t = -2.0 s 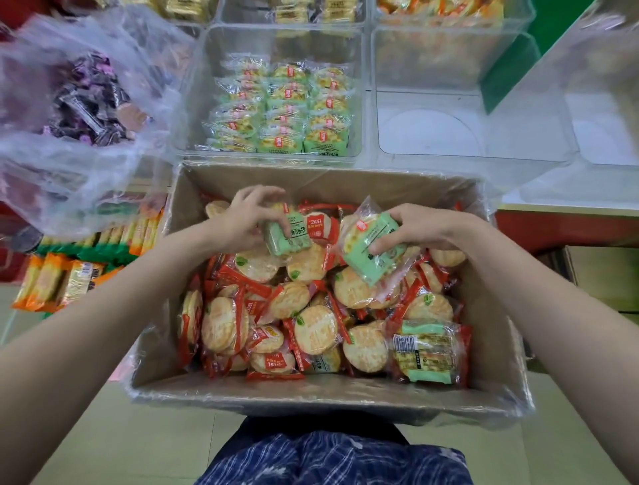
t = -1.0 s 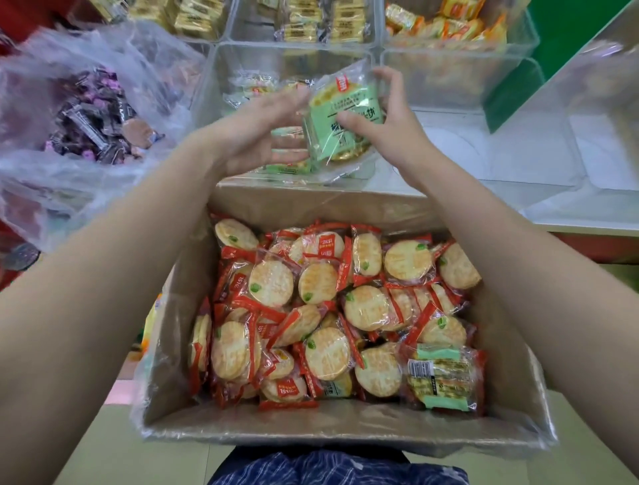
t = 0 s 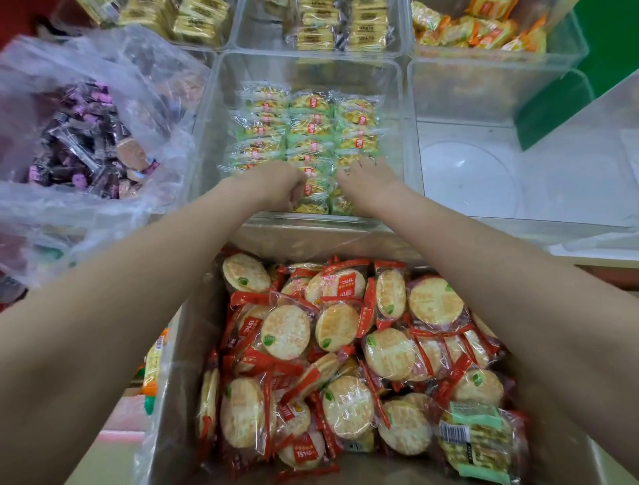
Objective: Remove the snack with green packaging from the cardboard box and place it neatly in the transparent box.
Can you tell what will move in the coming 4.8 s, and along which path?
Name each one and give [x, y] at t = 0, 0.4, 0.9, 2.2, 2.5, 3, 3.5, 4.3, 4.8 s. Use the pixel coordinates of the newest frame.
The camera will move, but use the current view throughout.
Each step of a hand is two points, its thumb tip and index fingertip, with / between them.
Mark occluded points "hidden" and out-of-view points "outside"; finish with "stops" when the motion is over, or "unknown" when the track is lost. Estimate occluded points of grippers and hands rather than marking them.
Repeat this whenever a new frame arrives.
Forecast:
green cracker packet: [477, 443] [477, 443] [477, 443] [391, 268] [412, 138] [356, 196] [337, 200] [348, 200] [347, 198]
left hand: [286, 200]/[294, 198] [292, 197]/[297, 195] [429, 260]/[437, 265] [359, 247]/[379, 225] [316, 179]/[330, 176] [291, 203]/[305, 196] [308, 193]/[309, 186] [341, 196]/[336, 192] [336, 191]/[334, 189]
right hand: [359, 187]/[345, 170] [363, 197]/[354, 190] [438, 234]/[435, 236] [417, 278]/[398, 244] [426, 150]/[440, 128] [368, 202]/[355, 187] [349, 214]/[353, 209] [361, 205]/[361, 208] [365, 199]/[360, 201]

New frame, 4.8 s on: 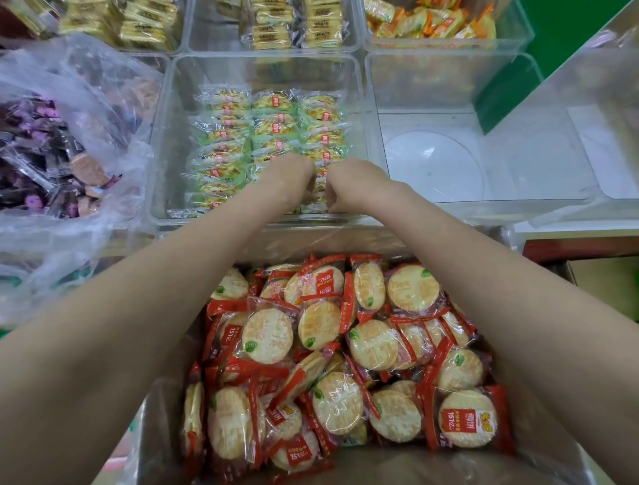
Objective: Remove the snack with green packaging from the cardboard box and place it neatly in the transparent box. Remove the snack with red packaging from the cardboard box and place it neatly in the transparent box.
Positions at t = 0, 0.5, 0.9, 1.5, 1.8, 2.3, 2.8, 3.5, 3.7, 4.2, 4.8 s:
green cracker packet: [318, 196] [320, 197] [332, 193] stops
bunch of red rice cracker packets: hidden hidden hidden [385, 299] [399, 312] [385, 323] [398, 325] [432, 324] [432, 353] [367, 374] [412, 319]
left hand: [306, 189]/[304, 188] [309, 168]/[310, 165] [332, 283]/[336, 254] [346, 323]/[342, 299] [367, 326]/[360, 311] [358, 349]/[320, 299] [351, 354]/[324, 285] [321, 330]/[338, 348] [315, 337]/[333, 359] [331, 351]/[347, 362] [333, 287]/[327, 281]
right hand: [334, 195]/[330, 197] [339, 190]/[334, 195] [361, 302]/[344, 259] [395, 301]/[402, 277] [410, 312]/[393, 278] [393, 330]/[399, 298] [404, 340]/[419, 323] [433, 328]/[426, 313] [428, 357]/[430, 338] [365, 375]/[357, 357] [408, 322]/[382, 287]

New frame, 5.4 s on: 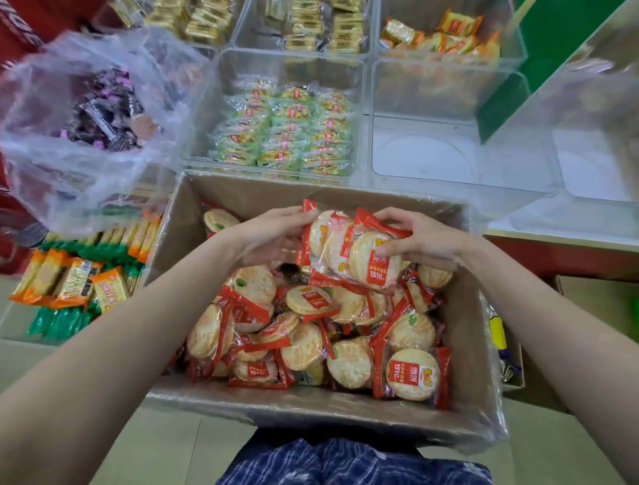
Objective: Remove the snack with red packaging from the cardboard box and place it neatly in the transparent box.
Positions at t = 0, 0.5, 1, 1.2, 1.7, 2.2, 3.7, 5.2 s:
bunch of red rice cracker packets: [361, 254] [353, 258] [353, 249] [351, 209] [384, 171] [396, 121] [396, 112] [396, 112]
bunch of red rice cracker packets: hidden hidden hidden hidden [378, 255] [378, 255] [366, 253] [360, 262]
left hand: [321, 217]/[329, 223] [312, 244]/[323, 233] [310, 228]/[315, 222] [331, 166]/[341, 183] [386, 138]/[385, 148] [378, 95]/[370, 85] [359, 253]/[354, 243] [299, 279]/[290, 281]
right hand: [375, 255]/[362, 226] [378, 262]/[372, 252] [355, 262]/[366, 243] [358, 222]/[366, 207] [378, 179]/[401, 149] [392, 135]/[397, 109] [371, 262]/[376, 231] [360, 270]/[359, 239]

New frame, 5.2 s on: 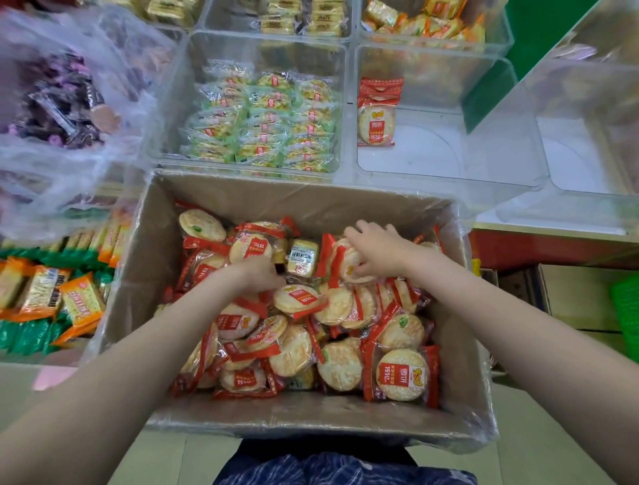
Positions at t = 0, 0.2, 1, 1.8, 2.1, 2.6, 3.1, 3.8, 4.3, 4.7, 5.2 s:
bunch of red rice cracker packets: [347, 262] [343, 261] [324, 273] [383, 184] [435, 119] [378, 144] stops
bunch of red rice cracker packets: [346, 305] [346, 305] [346, 305] [346, 305] [346, 305] [346, 305] [346, 305] [359, 311] [303, 275] [323, 272] [340, 258]
left hand: [284, 281]/[275, 283] [291, 298]/[282, 282] [239, 293]/[256, 276] [345, 160]/[350, 169] [332, 114]/[340, 113] [343, 104]/[355, 103] [343, 149]/[361, 154] [359, 340]/[356, 272] [313, 278]/[295, 275] [307, 270]/[278, 255] [333, 256]/[325, 263]
right hand: [348, 270]/[345, 238] [332, 262]/[340, 251] [312, 269]/[315, 254] [414, 178]/[371, 176] [423, 113]/[438, 101] [359, 159]/[382, 135] [399, 123]/[410, 112] [370, 319]/[356, 289] [377, 332]/[346, 320] [337, 268]/[345, 266] [360, 248]/[357, 219]

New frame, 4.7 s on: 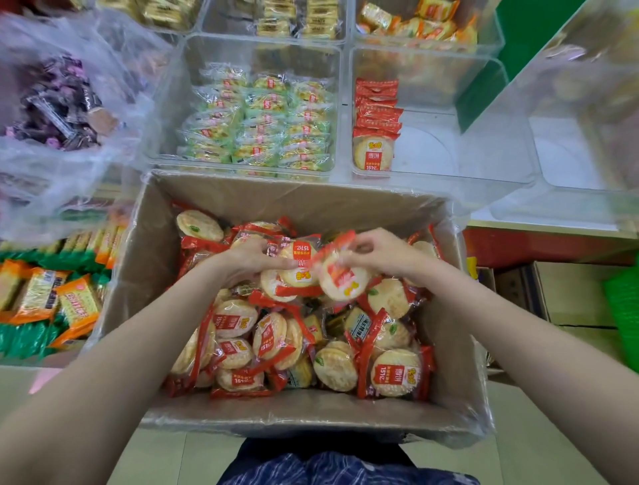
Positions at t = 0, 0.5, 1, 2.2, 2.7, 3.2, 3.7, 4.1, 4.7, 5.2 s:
bunch of red rice cracker packets: [319, 270] [335, 255] [352, 244] [374, 157] stops
bunch of red rice cracker packets: [423, 252] [423, 252] [423, 252] [423, 252] [423, 252] [406, 255] [401, 245] [367, 245] [335, 290] [322, 298]
left hand: [304, 267]/[276, 254] [329, 252]/[322, 260] [324, 233]/[329, 251] [337, 117]/[340, 101] [324, 138]/[335, 121] [380, 292]/[381, 276] [396, 288]/[386, 277] [331, 248]/[344, 253] [337, 292]/[318, 266] [319, 288]/[297, 264]
right hand: [333, 265]/[341, 263] [356, 245]/[353, 217] [385, 222]/[368, 215] [357, 155]/[381, 133] [373, 140]/[402, 111] [420, 284]/[393, 260] [397, 250]/[410, 244] [379, 241]/[372, 232] [376, 277]/[382, 266] [361, 242]/[353, 211]

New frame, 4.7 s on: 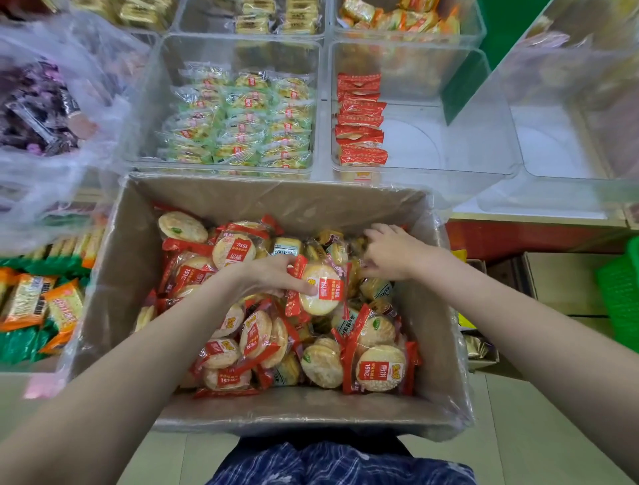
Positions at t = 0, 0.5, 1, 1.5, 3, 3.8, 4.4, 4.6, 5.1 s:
bunch of red rice cracker packets: [318, 288] [306, 296] [321, 285] [396, 113] [369, 166] [356, 164] stops
left hand: [320, 289]/[302, 264] [302, 286]/[282, 263] [305, 268]/[303, 282] [321, 104]/[329, 111] [343, 143]/[345, 147] [343, 169]/[351, 159] [357, 138]/[357, 140] [348, 169]/[346, 176] [324, 332]/[331, 324]
right hand: [360, 273]/[367, 262] [339, 239]/[330, 208] [323, 283]/[323, 250] [393, 122]/[398, 108] [379, 176]/[370, 163] [371, 171]/[371, 169] [370, 161]/[371, 159] [374, 151]/[372, 157] [383, 358]/[347, 329]

